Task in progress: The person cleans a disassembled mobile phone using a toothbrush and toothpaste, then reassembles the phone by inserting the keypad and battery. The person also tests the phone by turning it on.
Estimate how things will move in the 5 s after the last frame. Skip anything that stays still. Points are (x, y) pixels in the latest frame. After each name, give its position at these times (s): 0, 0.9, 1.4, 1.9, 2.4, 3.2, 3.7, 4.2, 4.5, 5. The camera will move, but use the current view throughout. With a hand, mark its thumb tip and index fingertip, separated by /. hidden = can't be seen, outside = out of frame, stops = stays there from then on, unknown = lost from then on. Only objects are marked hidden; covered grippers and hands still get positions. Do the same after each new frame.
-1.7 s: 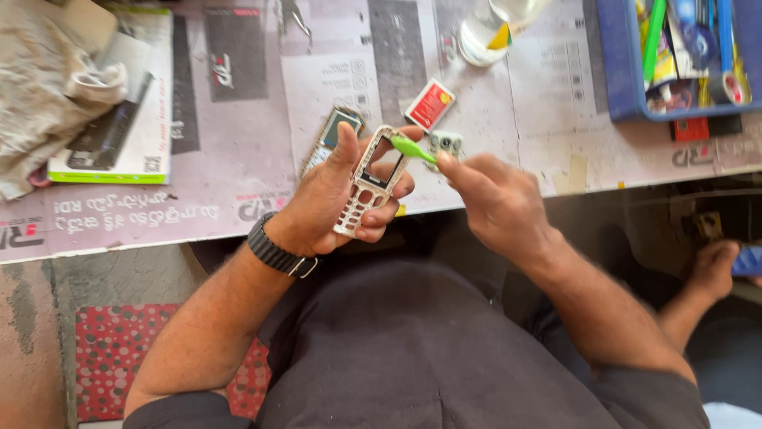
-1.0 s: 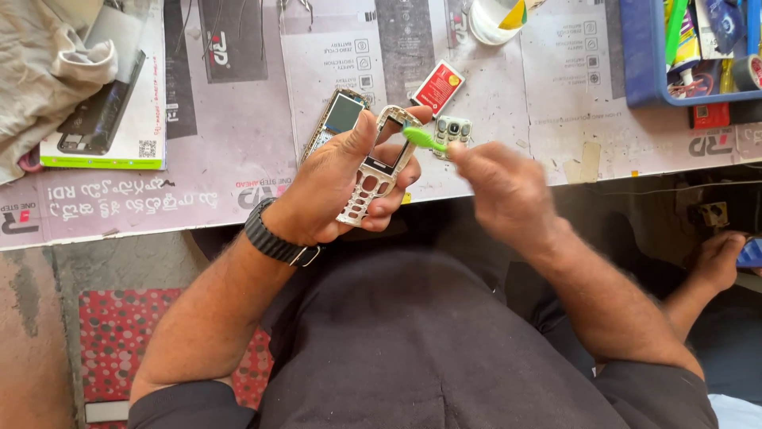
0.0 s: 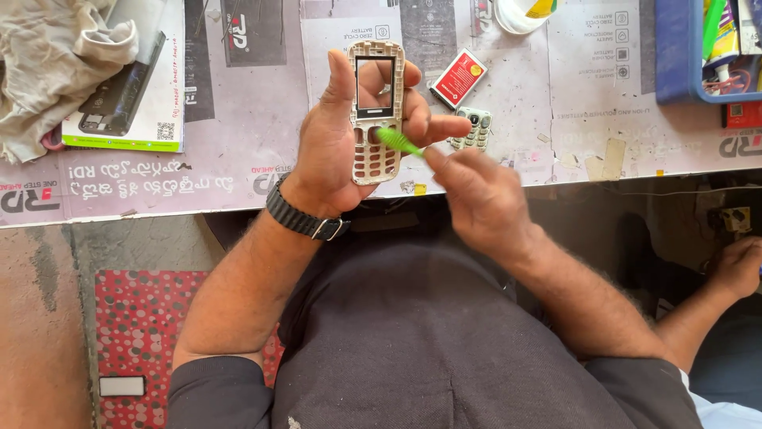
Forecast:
green toothbrush: (419, 151) (384, 175) (379, 153) (384, 169) (406, 155) (405, 176) (397, 183) (405, 171) (394, 169) (403, 176)
white phone front cover: (376, 116) (346, 86) (337, 77) (331, 82) (374, 104) (386, 118) (353, 94) (306, 90) (317, 89) (330, 103)
left hand: (317, 61)/(410, 87) (273, 40)/(373, 38) (267, 44)/(356, 37) (266, 44)/(345, 32) (339, 44)/(393, 36) (366, 53)/(420, 67) (306, 39)/(364, 16) (240, 49)/(309, 24) (241, 51)/(315, 31) (266, 66)/(332, 47)
right hand: (440, 170)/(427, 144) (403, 197)/(394, 163) (402, 188)/(396, 160) (402, 191)/(389, 163) (447, 166)/(415, 155) (432, 183)/(410, 165) (423, 203)/(407, 179) (420, 180)/(405, 161) (417, 182)/(400, 161) (418, 187)/(401, 162)

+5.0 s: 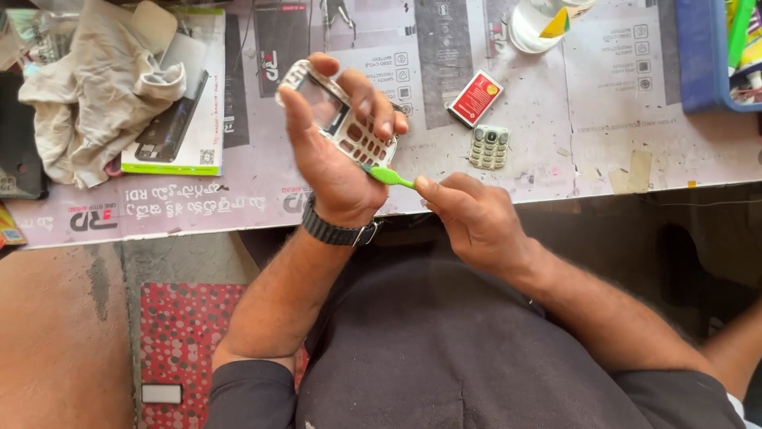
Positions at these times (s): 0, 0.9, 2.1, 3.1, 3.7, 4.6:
green toothbrush: (412, 185) (391, 183) (419, 169) (424, 181) (423, 174) (489, 127)
white phone front cover: (338, 120) (328, 121) (337, 126) (341, 124) (321, 128) (264, 116)
left hand: (278, 91)/(339, 69) (267, 93)/(324, 72) (273, 84)/(338, 75) (289, 82)/(346, 82) (300, 90)/(333, 90) (295, 132)/(276, 103)
right hand: (428, 195)/(408, 171) (418, 204)/(400, 175) (434, 186)/(421, 165) (455, 185)/(432, 173) (446, 193)/(432, 172) (472, 157)/(488, 122)

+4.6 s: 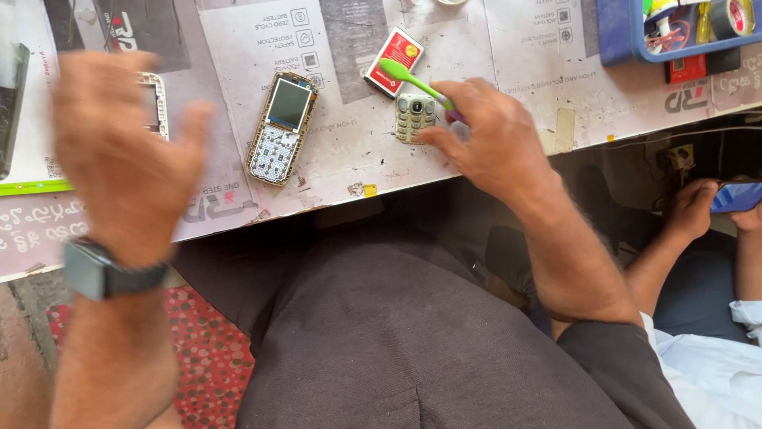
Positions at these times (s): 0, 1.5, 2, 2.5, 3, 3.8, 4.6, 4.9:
green toothbrush: (438, 97) (473, 81) (464, 102) (468, 88) (472, 88) (465, 68) (450, 98) (472, 74)
left hand: (196, 119)/(157, 83) (418, 176)/(406, 136) stops
right hand: (422, 134)/(436, 91) (508, 88)/(478, 89) (495, 89)/(477, 85) (496, 83)/(470, 88) (496, 93)/(479, 84) (490, 78)/(471, 73) (486, 76)/(464, 80) (491, 85)/(476, 84)

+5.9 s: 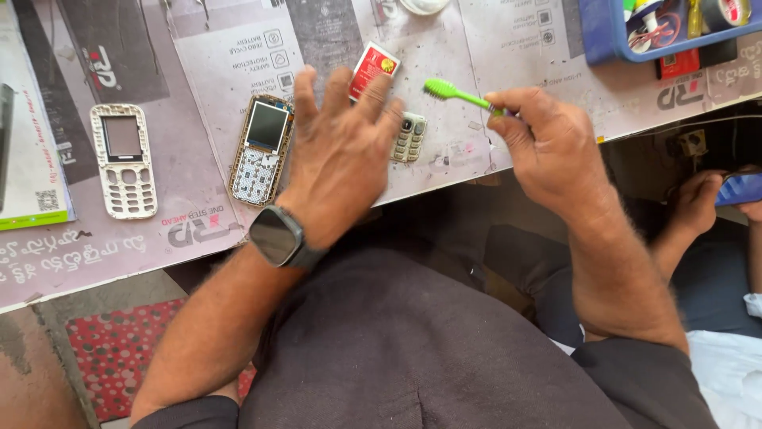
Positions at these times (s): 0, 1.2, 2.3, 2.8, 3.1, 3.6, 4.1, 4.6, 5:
green toothbrush: (485, 105) (450, 107) (453, 137) (469, 118) (475, 125) (490, 165) (531, 122) (519, 119) (537, 106)
rubber phone keypad: (408, 137) (405, 135) (406, 137) (415, 130) (416, 126) (419, 127) (430, 132) (404, 133) (430, 171)
red phone battery: (374, 72) (311, 55) stops
left hand: (370, 131)/(391, 100) (399, 145)/(393, 107) (396, 148)/(391, 118) (405, 160)/(406, 117) (410, 155)/(404, 112) (408, 158)/(411, 113) (433, 201)/(428, 131) (376, 129)/(410, 124) (407, 169)/(418, 156)
right hand: (491, 116)/(496, 98) (473, 120)/(457, 116) (470, 137)/(462, 125) (480, 143)/(478, 131) (485, 143)/(483, 129) (487, 176)/(484, 162) (537, 140)/(539, 120) (519, 133)/(526, 116) (469, 174)/(469, 131)

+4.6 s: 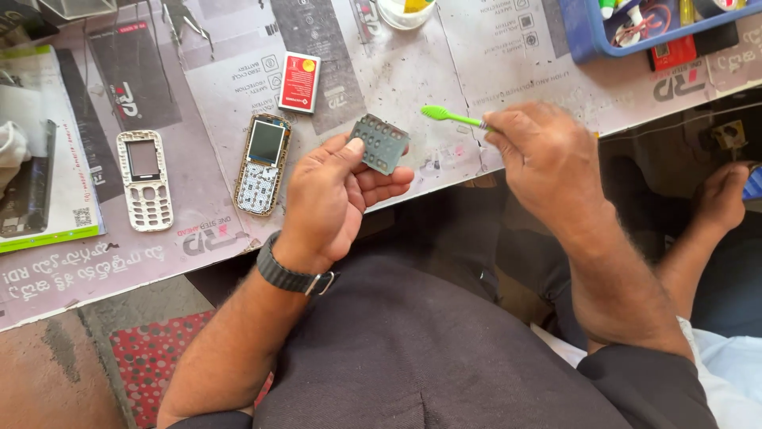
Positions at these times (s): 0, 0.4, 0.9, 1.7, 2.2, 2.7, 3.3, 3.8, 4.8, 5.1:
green toothbrush: (477, 123) (509, 96) stops
white phone front cover: (145, 180) (145, 180) (145, 180) (117, 209) (206, 201) (189, 206) (194, 206) (204, 209) (211, 216) (227, 204)
rubber phone keypad: (379, 144) (396, 174) (381, 175) (348, 184) (251, 200) (214, 221) (233, 225) (241, 225) (241, 242) (255, 229)
left hand: (353, 142)/(384, 135) (377, 174)/(382, 161) (235, 191)/(190, 156) (109, 192)/(121, 189) (151, 190)/(217, 156) (133, 207)/(196, 153) (135, 203)/(201, 153) (137, 217)/(209, 165) (156, 209)/(235, 166) (171, 203)/(245, 160)
right hand: (486, 136)/(490, 120) (436, 175)/(434, 138) (382, 177)/(369, 144) (355, 177)/(348, 156) (270, 206)/(261, 190) (248, 241)/(213, 244) (255, 235)/(234, 224) (262, 220)/(270, 187) (258, 232)/(235, 214) (269, 212)/(268, 190)

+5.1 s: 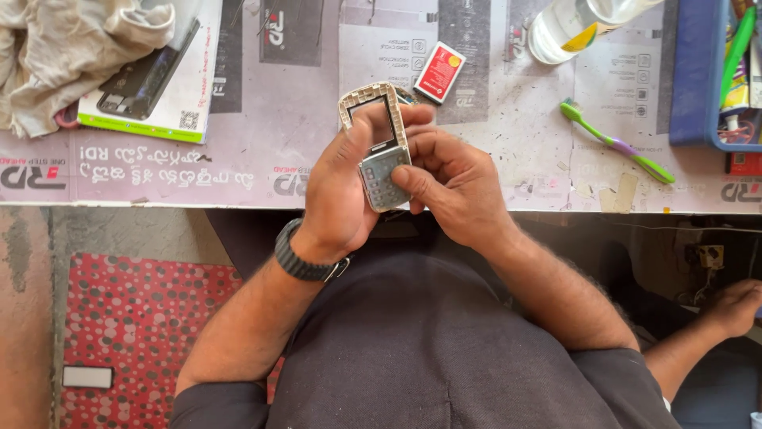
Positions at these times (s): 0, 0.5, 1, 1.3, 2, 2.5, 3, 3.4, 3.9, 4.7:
white phone front cover: (379, 147) (405, 134) (434, 135) (482, 133) (477, 137) (466, 138) (464, 139) (464, 133) (464, 135) (442, 151)
rubber phone keypad: (386, 179) (408, 163) (436, 164) (483, 162) (480, 166) (468, 168) (470, 168) (471, 162) (470, 164) (455, 178)
phone body with screen and circuit board: (404, 97) (404, 97) (404, 97) (397, 132) (412, 135) (408, 156) (404, 158) (405, 141) (400, 143) (408, 155)
left hand: (347, 124)/(411, 115) (406, 167)/(394, 123) (410, 174)/(391, 119) (397, 152)/(359, 90) (401, 145)/(377, 112) (414, 171)/(410, 128) (394, 131)/(415, 132) (373, 120)/(414, 116) (383, 143)/(415, 133) (409, 172)/(418, 144)
right hand: (401, 170)/(399, 151) (419, 162)/(414, 133) (441, 153)/(437, 114) (496, 146)/(477, 105) (507, 135)/(473, 100) (497, 135)/(463, 103) (501, 133)/(457, 110) (494, 133)/(454, 110) (498, 132)/(454, 113) (455, 160)/(432, 136)

